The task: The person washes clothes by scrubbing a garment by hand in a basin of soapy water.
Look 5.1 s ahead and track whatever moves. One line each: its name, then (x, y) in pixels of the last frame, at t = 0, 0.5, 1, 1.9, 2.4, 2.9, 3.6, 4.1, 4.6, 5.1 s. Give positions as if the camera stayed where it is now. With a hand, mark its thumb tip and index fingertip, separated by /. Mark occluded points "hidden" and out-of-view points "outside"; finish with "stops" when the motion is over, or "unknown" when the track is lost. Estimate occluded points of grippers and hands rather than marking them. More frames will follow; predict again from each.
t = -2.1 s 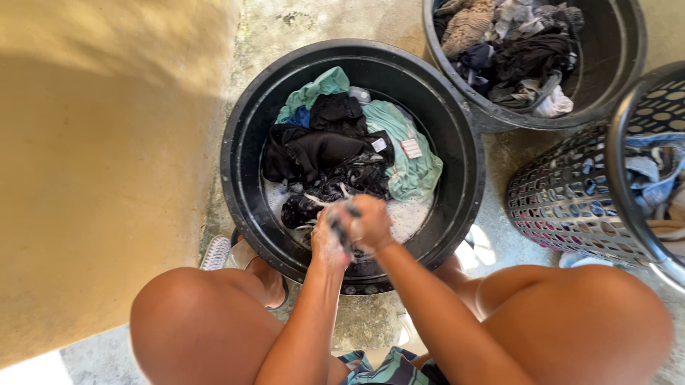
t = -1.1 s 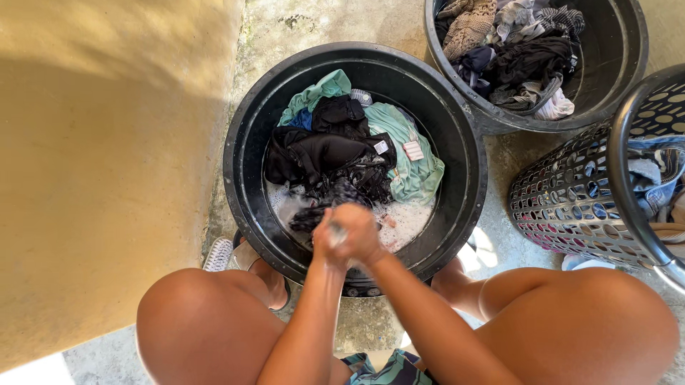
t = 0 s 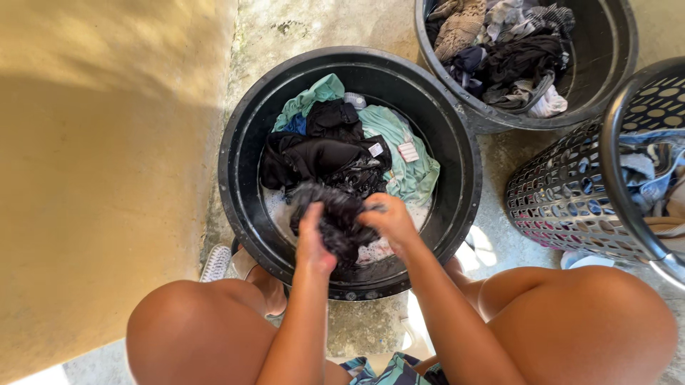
small black garment: (336, 220) (337, 224) (333, 214) (357, 227) (351, 220) (337, 235) (348, 233) (345, 220) (349, 230) (365, 220)
left hand: (326, 204)/(324, 198) (327, 210)/(337, 211) (323, 211)/(329, 235) (344, 227)/(349, 226) (351, 210)/(350, 198) (323, 208)/(338, 209) (343, 211)/(349, 211) (324, 203)/(311, 175) (338, 201)/(347, 206) (357, 219)/(341, 200)
right hand: (359, 212)/(358, 209) (354, 206)/(362, 214) (323, 231)/(329, 237) (307, 253)/(324, 256) (382, 223)/(368, 214) (310, 242)/(315, 241) (336, 217)/(345, 219) (364, 236)/(359, 213) (349, 206)/(357, 203) (380, 188)/(379, 191)

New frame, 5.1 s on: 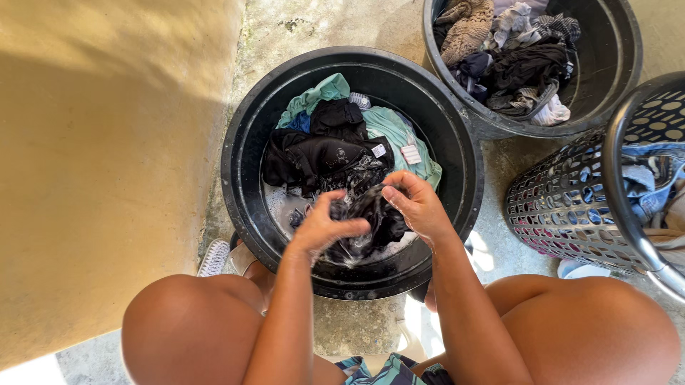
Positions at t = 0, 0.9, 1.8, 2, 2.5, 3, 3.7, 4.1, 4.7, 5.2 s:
small black garment: (369, 222) (346, 239) (330, 221) (341, 227) (353, 222) (339, 217) (330, 224) (344, 210) (339, 202) (344, 205)
left hand: (361, 221)/(345, 202) (339, 211)/(352, 221) (295, 189)/(278, 180) (303, 202)/(309, 205) (305, 188)/(320, 193) (348, 239)/(330, 241) (333, 217)/(343, 212) (314, 192)/(318, 195) (314, 189)/(309, 183) (281, 192)/(271, 181)
right hand: (385, 191)/(383, 194) (323, 223)/(333, 225) (374, 241)/(373, 223) (364, 230)/(360, 198) (388, 192)/(395, 190) (365, 259)/(363, 239) (307, 255)/(322, 245) (381, 191)/(392, 191) (342, 241)/(354, 222) (393, 200)/(389, 192)

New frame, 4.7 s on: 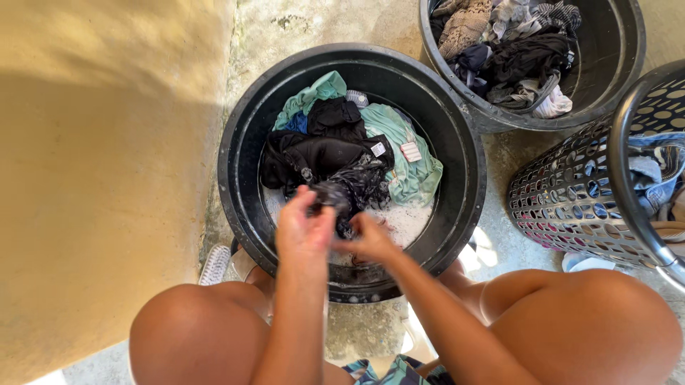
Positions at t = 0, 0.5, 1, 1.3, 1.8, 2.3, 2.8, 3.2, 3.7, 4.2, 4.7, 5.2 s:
small black garment: (335, 203) (340, 208) (339, 225) (353, 213) (357, 206) (337, 216) (338, 236) (356, 226) (377, 213) (341, 216) (320, 228) (352, 225)
left hand: (309, 192)/(303, 185) (274, 196)/(264, 185) (341, 216)/(354, 218) (347, 226)/(329, 222) (292, 208)/(285, 209) (305, 188)/(298, 165) (332, 212)/(340, 209) (350, 214)/(339, 213) (300, 233)/(291, 222) (283, 179)/(284, 173) (325, 214)/(335, 213) (346, 208)/(336, 195)
right hand: (340, 243)/(352, 223) (391, 200)/(387, 193) (354, 190)/(363, 207) (417, 166)/(409, 187) (397, 202)/(403, 173) (378, 253)/(382, 203) (322, 249)/(327, 236) (368, 194)/(383, 196) (458, 151)/(455, 159) (385, 256)/(386, 215) (307, 265)/(321, 248) (372, 253)/(375, 205)

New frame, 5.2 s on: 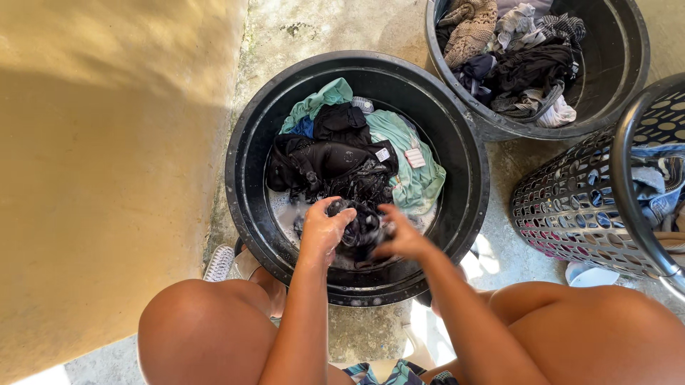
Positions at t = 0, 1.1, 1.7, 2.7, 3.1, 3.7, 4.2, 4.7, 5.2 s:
small black garment: (359, 227) (359, 236) (348, 234) (335, 239) (367, 227) (375, 230) (365, 218) (331, 217) (351, 230)
left hand: (354, 208)/(344, 197) (369, 223)/(361, 227) (318, 209)/(322, 212) (338, 216)/(347, 216) (347, 202)/(352, 203) (366, 223)/(359, 223) (338, 218)/(341, 220) (278, 198)/(287, 197) (347, 221)/(351, 221)
right hand: (377, 254)/(381, 208) (368, 233)/(370, 205) (354, 237)/(355, 219) (324, 263)/(333, 244) (385, 193)/(387, 191) (400, 172)/(407, 191) (390, 192)/(398, 162) (374, 229)/(376, 225) (366, 210)/(372, 213)

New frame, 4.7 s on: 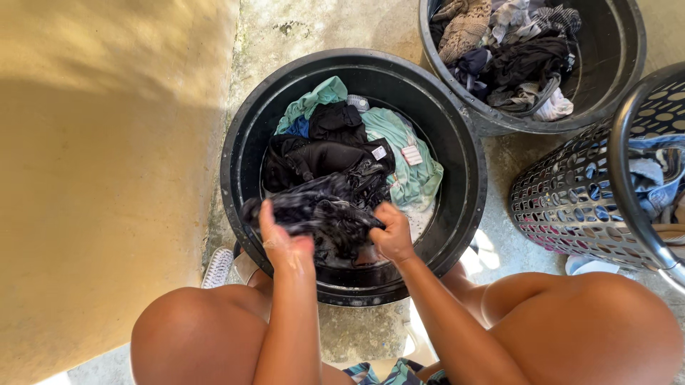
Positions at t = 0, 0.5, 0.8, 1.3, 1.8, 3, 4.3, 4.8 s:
small black garment: (326, 217) (348, 229) (345, 215) (339, 241) (349, 228) (341, 233) (323, 229) (341, 227)
left hand: (272, 200)/(282, 198) (343, 220)/(348, 221) (350, 226)/(349, 210) (321, 212)/(317, 225) (340, 219)/(336, 215) (346, 230)/(280, 218) (315, 216)/(338, 219) (305, 205)/(302, 210)
right hand: (371, 228)/(373, 223) (362, 209)/(368, 212) (377, 240)/(373, 209) (345, 253)/(341, 227) (385, 215)/(387, 209) (374, 268)/(368, 226) (311, 273)/(325, 252) (376, 227)/(371, 203)

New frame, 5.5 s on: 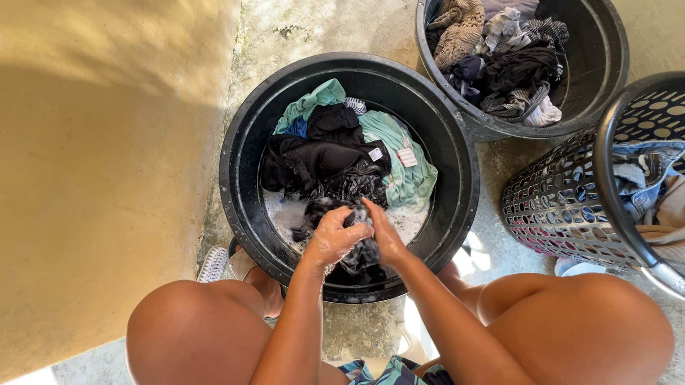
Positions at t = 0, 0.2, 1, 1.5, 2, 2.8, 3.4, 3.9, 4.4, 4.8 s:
small black garment: (351, 233) (342, 223) (359, 240) (335, 232) (350, 230) (343, 228) (354, 222) (341, 220) (329, 214) (321, 214)
left hand: (370, 225)/(370, 222) (331, 199)/(328, 195) (361, 206)/(360, 215) (300, 199)/(306, 206) (328, 200)/(329, 210) (326, 204)/(330, 213) (295, 195)/(304, 196) (341, 223)/(332, 195) (280, 204)/(268, 194) (281, 189)/(308, 183)
right hand: (356, 239)/(366, 207) (362, 229)/(357, 223) (374, 231)/(371, 208) (349, 244)/(344, 223) (369, 215)/(375, 218) (354, 214)/(344, 213) (407, 191)/(418, 188) (354, 250)/(372, 200) (372, 228)/(379, 224) (357, 232)/(358, 224)

